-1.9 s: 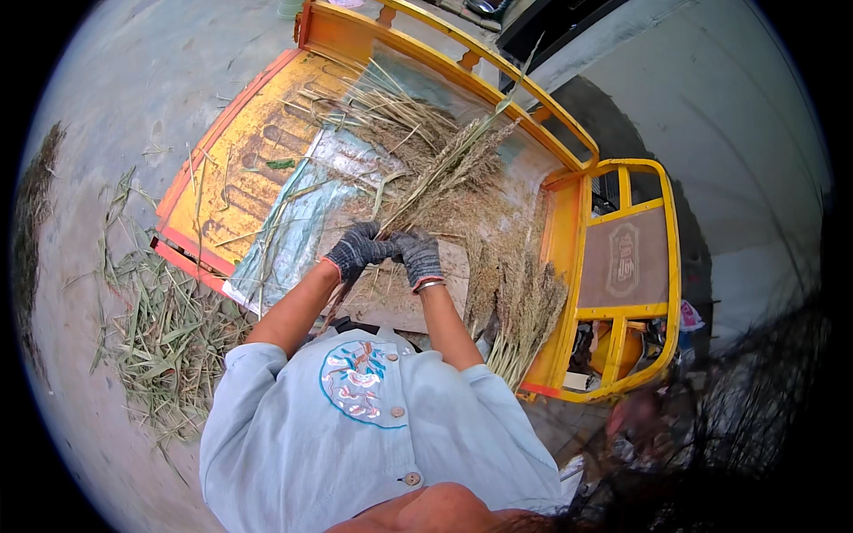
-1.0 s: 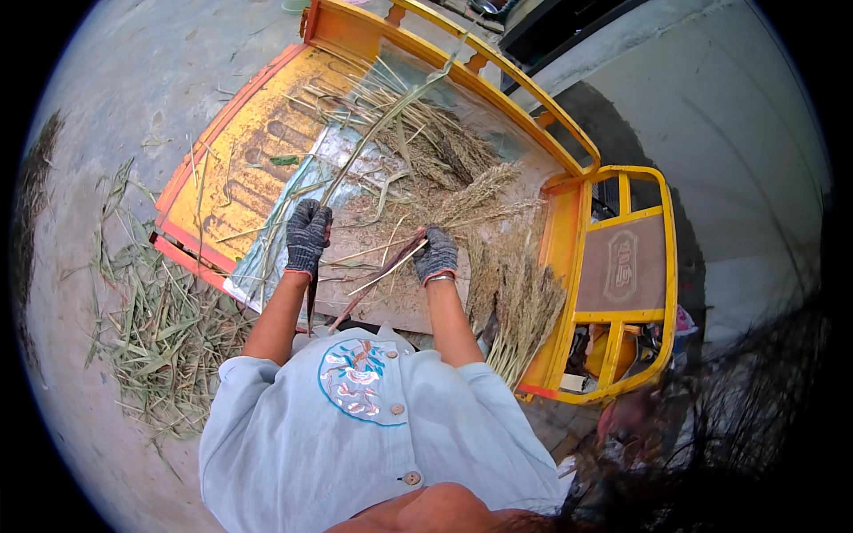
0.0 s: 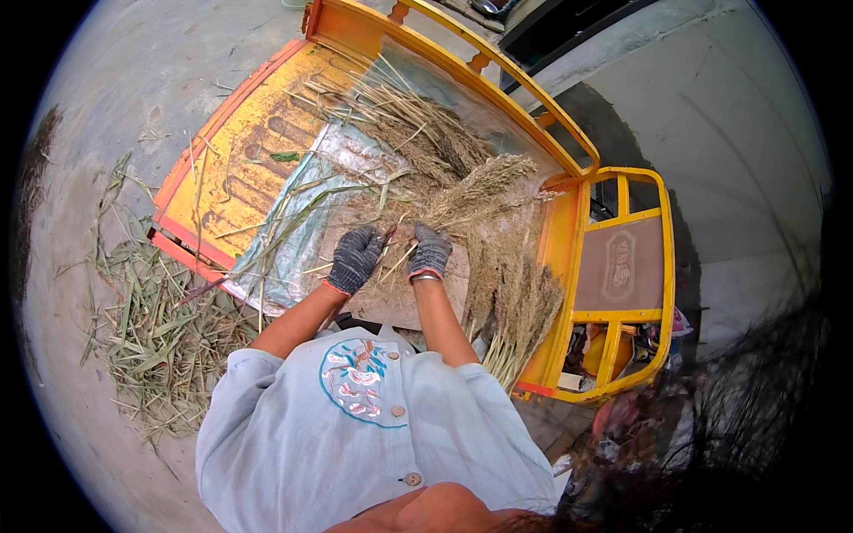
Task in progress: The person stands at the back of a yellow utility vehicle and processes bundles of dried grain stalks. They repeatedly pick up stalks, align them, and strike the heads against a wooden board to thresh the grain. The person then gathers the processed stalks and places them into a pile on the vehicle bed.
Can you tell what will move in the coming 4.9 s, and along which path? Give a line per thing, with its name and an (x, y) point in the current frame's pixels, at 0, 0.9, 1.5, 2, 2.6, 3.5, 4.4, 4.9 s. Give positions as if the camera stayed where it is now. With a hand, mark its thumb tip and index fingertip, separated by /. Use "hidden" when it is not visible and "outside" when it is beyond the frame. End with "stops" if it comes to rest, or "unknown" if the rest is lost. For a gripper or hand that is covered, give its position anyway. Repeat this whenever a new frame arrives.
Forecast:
bundle of dried grain stalks: (460, 201) (467, 193) (471, 186) (507, 267) (482, 291) hidden hidden hidden
small bundle of dried grain stalks: hidden hidden hidden hidden hidden (396, 141) (372, 148) (386, 143)
left hand: (376, 238)/(374, 238) (375, 258)/(376, 245) (405, 258)/(404, 247) (363, 301)/(352, 294) (319, 320)/(308, 314) (361, 142)/(364, 136) (345, 143)/(342, 142) (354, 176)/(350, 166)
right hand: (420, 223)/(428, 226) (418, 224)/(420, 226) (414, 231)/(409, 235) (484, 296)/(480, 299) (468, 333)/(480, 338) (430, 233)/(437, 236) stops

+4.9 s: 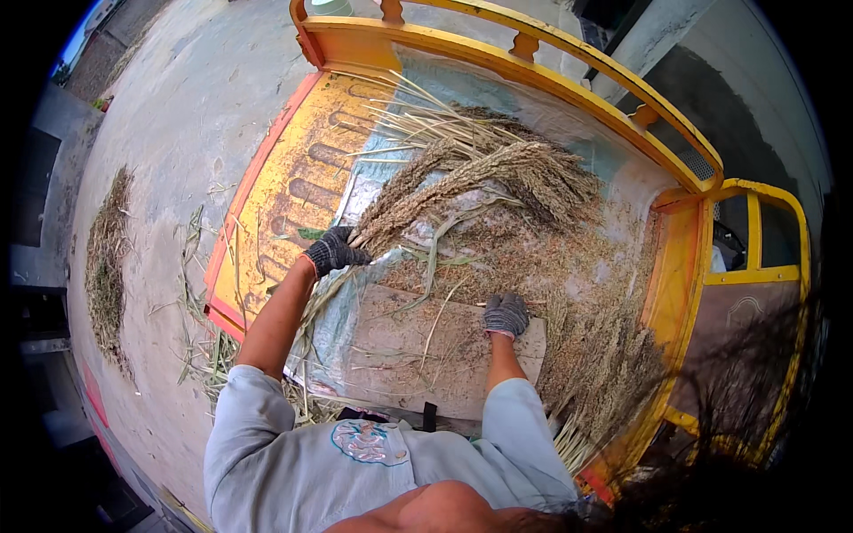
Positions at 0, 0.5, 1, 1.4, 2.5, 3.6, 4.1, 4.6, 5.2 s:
small bundle of dried grain stalks: (400, 209) (380, 275) (365, 333) (377, 342) (576, 325) (536, 351) stops
curled pale green leaves: (435, 244) (435, 244) (435, 244) (435, 244) (435, 244) (446, 212) (371, 223) (323, 230) (336, 261)
left hand: (368, 260)/(365, 243) (362, 338)/(358, 314) (334, 377)/(318, 349) (327, 385)/(332, 365) (262, 392)/(252, 386) (417, 246)/(415, 237) (346, 283)/(330, 255) (308, 278)/(306, 272) (316, 307)/(309, 297)
right hand: (496, 298)/(504, 298) (355, 340)/(359, 340) (351, 357)/(359, 356) (356, 362)/(364, 364) (542, 315)/(525, 332) (501, 355)/(496, 366) (503, 354)/(505, 366) stops

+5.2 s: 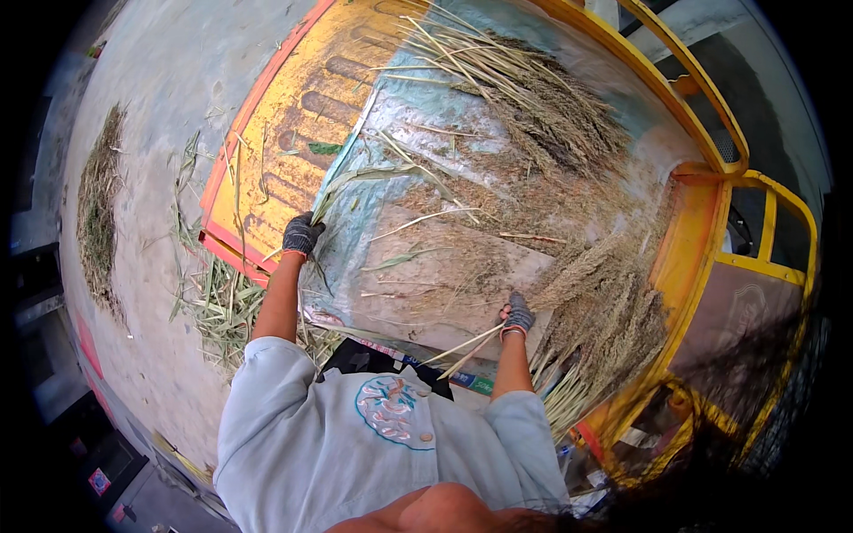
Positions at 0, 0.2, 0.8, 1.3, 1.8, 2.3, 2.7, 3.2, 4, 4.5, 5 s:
small bundle of dried grain stalks: (549, 296) (549, 294) (543, 290) (541, 289) (538, 293) (537, 302) (539, 301) (539, 294) (546, 248) (558, 267) (546, 268)
curled pale green leaves: (349, 179) (310, 201) hidden hidden hidden hidden hidden hidden hidden hidden hidden
short reddish stalk piece: (530, 237) (530, 237) (530, 237) (537, 234) (361, 158) hidden hidden hidden hidden hidden hidden
bundle of darker dried grain stalks: hidden hidden (494, 109) (494, 109) (494, 109) (494, 109) (501, 118) (492, 182) (462, 230) (462, 257) (403, 236)
left hand: (323, 228)/(315, 217) (277, 246)/(267, 240) (251, 267)/(233, 261) (514, 227)/(514, 223) (319, 199)/(314, 189) (449, 105)/(462, 95) (493, 100)/(491, 100) (458, 217)/(454, 211) (436, 283)/(426, 263) (425, 292)/(419, 270) (402, 295)/(400, 285)
right hand: (516, 290)/(513, 301) (514, 289)/(512, 299) (507, 292)/(505, 301) (505, 291)/(500, 303) (500, 294)/(495, 304) (500, 299)/(495, 309) (499, 302)/(493, 314) (506, 290)/(502, 300) (516, 245)/(506, 247) (532, 266)/(520, 270) (508, 278)/(502, 290)

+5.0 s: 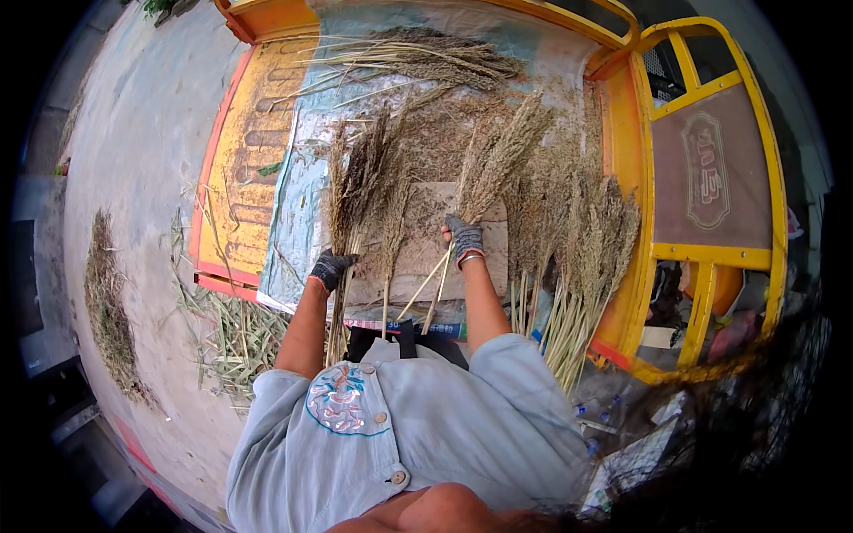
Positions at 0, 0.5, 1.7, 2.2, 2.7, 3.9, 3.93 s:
small bundle of dried grain stalks: (480, 193) (440, 199) (419, 234) (415, 236) (409, 243) (403, 219) (403, 218)
bundle of darker dried grain stalks: (349, 213) (357, 217) (366, 230) (359, 223) (368, 218) (371, 228) (370, 228)
left hand: (358, 258)/(355, 252) (356, 258)/(354, 251) (363, 287)/(364, 281) (360, 283)/(362, 279) (373, 268)/(371, 263) (376, 282)/(380, 280) (376, 282)/(379, 280)
right hand: (449, 214)/(447, 227) (413, 230)/(411, 220) (397, 260)/(395, 263) (390, 264)/(388, 268) (381, 276)/(380, 285) (380, 242)/(380, 250) (379, 243)/(380, 250)

